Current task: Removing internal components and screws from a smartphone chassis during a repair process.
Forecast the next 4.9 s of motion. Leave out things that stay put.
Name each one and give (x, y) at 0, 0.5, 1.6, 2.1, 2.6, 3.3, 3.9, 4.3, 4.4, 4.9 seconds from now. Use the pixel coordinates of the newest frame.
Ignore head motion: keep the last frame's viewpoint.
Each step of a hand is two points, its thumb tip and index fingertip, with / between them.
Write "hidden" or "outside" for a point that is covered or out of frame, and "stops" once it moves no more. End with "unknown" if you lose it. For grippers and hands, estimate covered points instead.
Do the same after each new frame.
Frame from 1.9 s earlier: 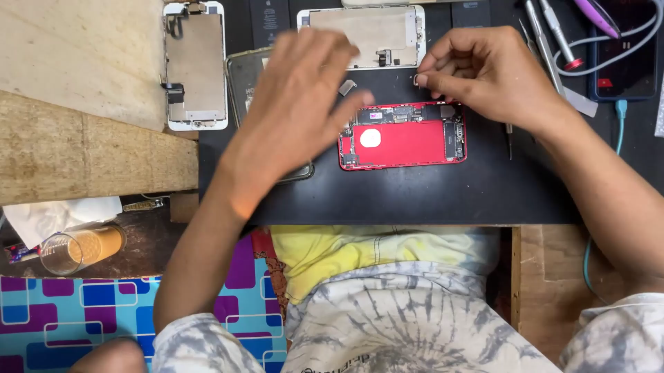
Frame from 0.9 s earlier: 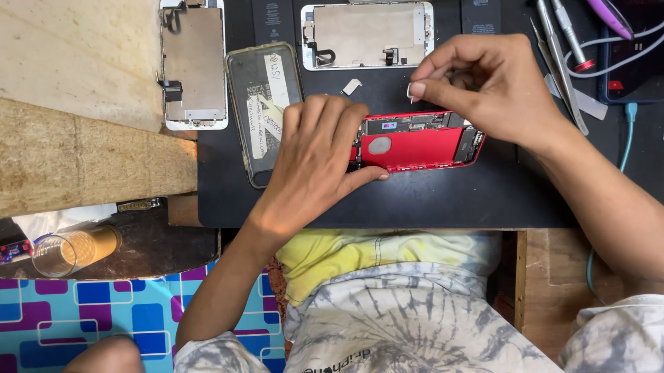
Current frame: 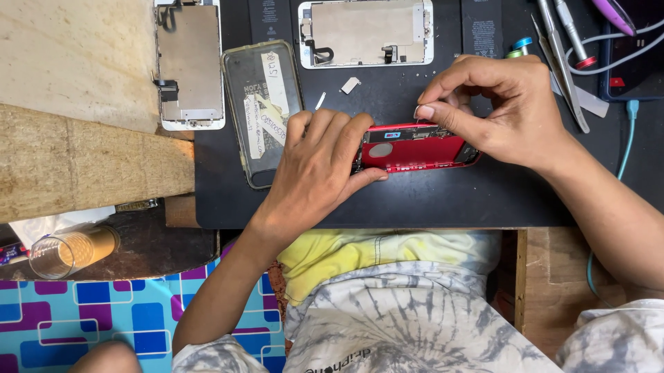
red SIM tray: hidden hidden hidden (394, 104) (394, 104) (395, 105) (397, 88) (404, 32) stops
left hand: (389, 171)/(365, 125) (391, 172)/(369, 122) (391, 171)/(368, 117) (390, 169)/(361, 98) (391, 168)/(363, 101) (389, 170)/(366, 102) (389, 170)/(366, 102) (390, 169)/(368, 110) (391, 170)/(365, 114) (389, 172)/(359, 112)
right hand: (418, 110)/(428, 105) (416, 117)/(424, 109) (423, 94)/(434, 87) unknown

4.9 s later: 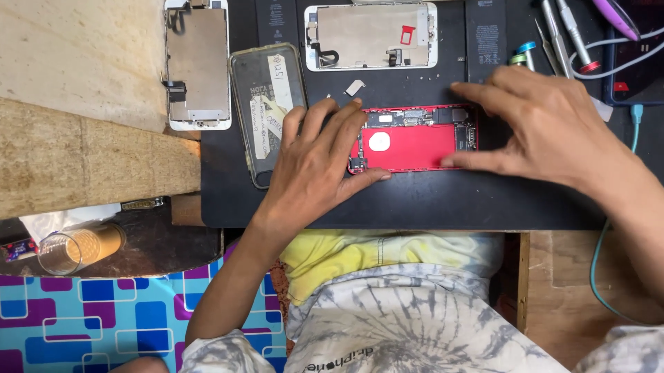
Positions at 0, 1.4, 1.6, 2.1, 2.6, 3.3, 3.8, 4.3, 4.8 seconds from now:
red smartphone chassis: (412, 139) (412, 139) (412, 139) (412, 139) (395, 138) (408, 142) (388, 148) (395, 145) (394, 147)
left hand: (392, 172)/(362, 113) (384, 176)/(357, 120) (384, 176)/(356, 120) (387, 177)/(356, 118) (381, 176)/(352, 117) (380, 179)/(347, 138) (369, 209)/(329, 180) (370, 209)/(339, 189) (374, 210)/(344, 205)
right hand: (449, 160)/(459, 86) (428, 174)/(420, 121) (429, 173)/(418, 124) (441, 144)/(437, 117) (383, 154)/(384, 97) (434, 169)/(454, 128) (420, 170)/(439, 130) (442, 136)/(470, 119) (438, 125)/(460, 116)

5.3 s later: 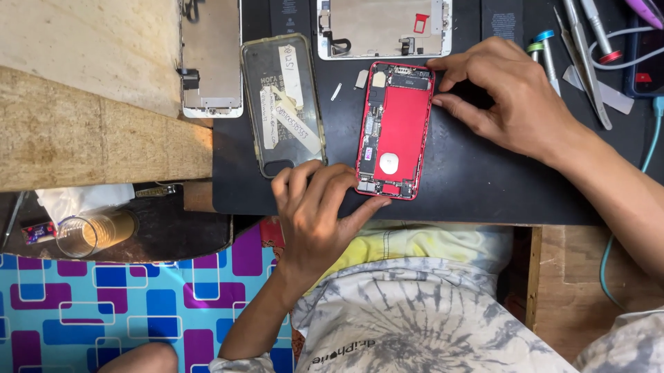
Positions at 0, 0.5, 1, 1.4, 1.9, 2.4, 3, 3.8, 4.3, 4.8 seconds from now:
left hand: (390, 198)/(355, 184) (389, 199)/(360, 158) (388, 197)/(358, 158) (386, 197)/(359, 159) (387, 195)/(358, 158) (385, 193)/(358, 160) (377, 186)/(357, 160) (377, 186)/(356, 163) (388, 198)/(356, 164) (388, 198)/(355, 165)
right hand: (435, 102)/(444, 89) (388, 194)/(385, 177) (373, 192)/(375, 182) (373, 191)/(376, 184) (375, 189)/(377, 184) (372, 186)/(372, 178) (366, 192)/(369, 184) (368, 192)/(371, 187) (371, 184)/(374, 188) (372, 182)/(370, 187)

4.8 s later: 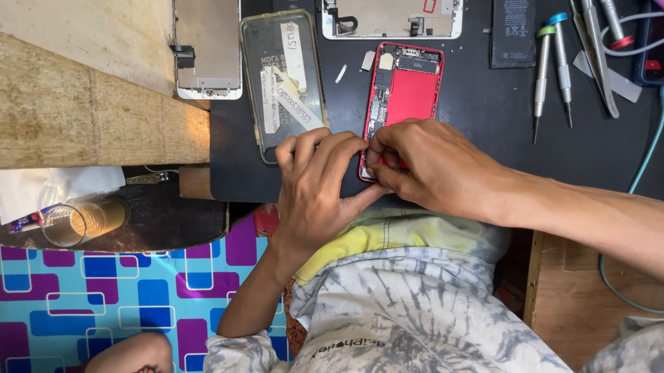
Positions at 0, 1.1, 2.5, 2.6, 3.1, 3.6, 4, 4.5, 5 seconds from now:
red smartphone chassis: (402, 106) (418, 129) (425, 117) (426, 121) stops
dual-lens camera module: (366, 173) (366, 173) (366, 173) (366, 173) (366, 173) (370, 94) stops
left hand: (396, 183)/(362, 148) (421, 189)/(384, 139) (390, 146)/(366, 91) (390, 146)/(363, 93) stops
right hand: (378, 167)/(375, 173) (490, 76)/(493, 67) (423, 107)/(416, 78) (403, 104)/(391, 77) (385, 106)/(369, 84) (386, 114)/(368, 84) (386, 105)/(367, 85) (373, 108)/(369, 81) (378, 103)/(369, 83)

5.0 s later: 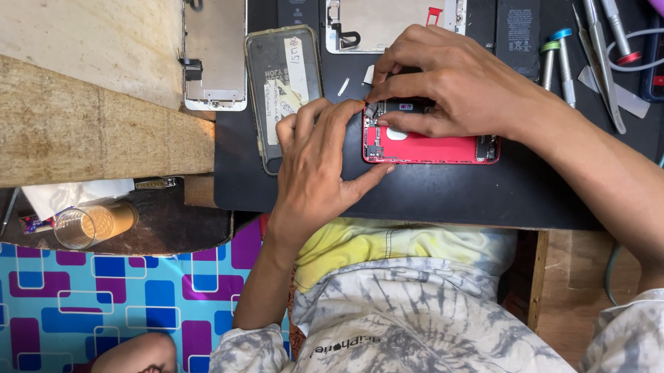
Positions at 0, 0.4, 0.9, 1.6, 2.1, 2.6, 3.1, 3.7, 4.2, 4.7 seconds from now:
red smartphone chassis: (428, 141) (429, 141) (432, 130) (431, 130) (432, 131) stops
dual-lens camera module: (371, 110) (371, 109) (424, 48) (396, 68) stops
right hand: (380, 119)/(371, 99) (376, 112)/(376, 101) (432, 43)/(431, 49) (408, 57)/(405, 57) (474, 179)/(481, 88) (458, 172)/(453, 108) (455, 171)/(441, 117) (550, 96)/(568, 102) (544, 98)/(566, 110) (523, 105)/(536, 108)

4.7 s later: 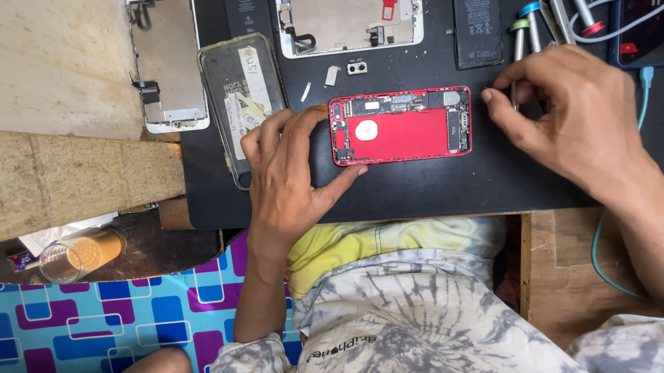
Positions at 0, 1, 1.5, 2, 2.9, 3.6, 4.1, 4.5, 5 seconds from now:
red-capped screwdriver: (586, 15) (586, 15) (591, 32) (596, 46) (488, 46) (482, 40) (476, 40) (483, 28) (516, 30)
right hand: (489, 89)/(502, 91) outside/(651, 7) (586, 2)/(613, 18) (595, 36)/(591, 38) (471, 69)/(545, 14) (461, 63)/(527, 17) (463, 61)/(528, 14) (482, 40)/outside (517, 28)/(519, 40)

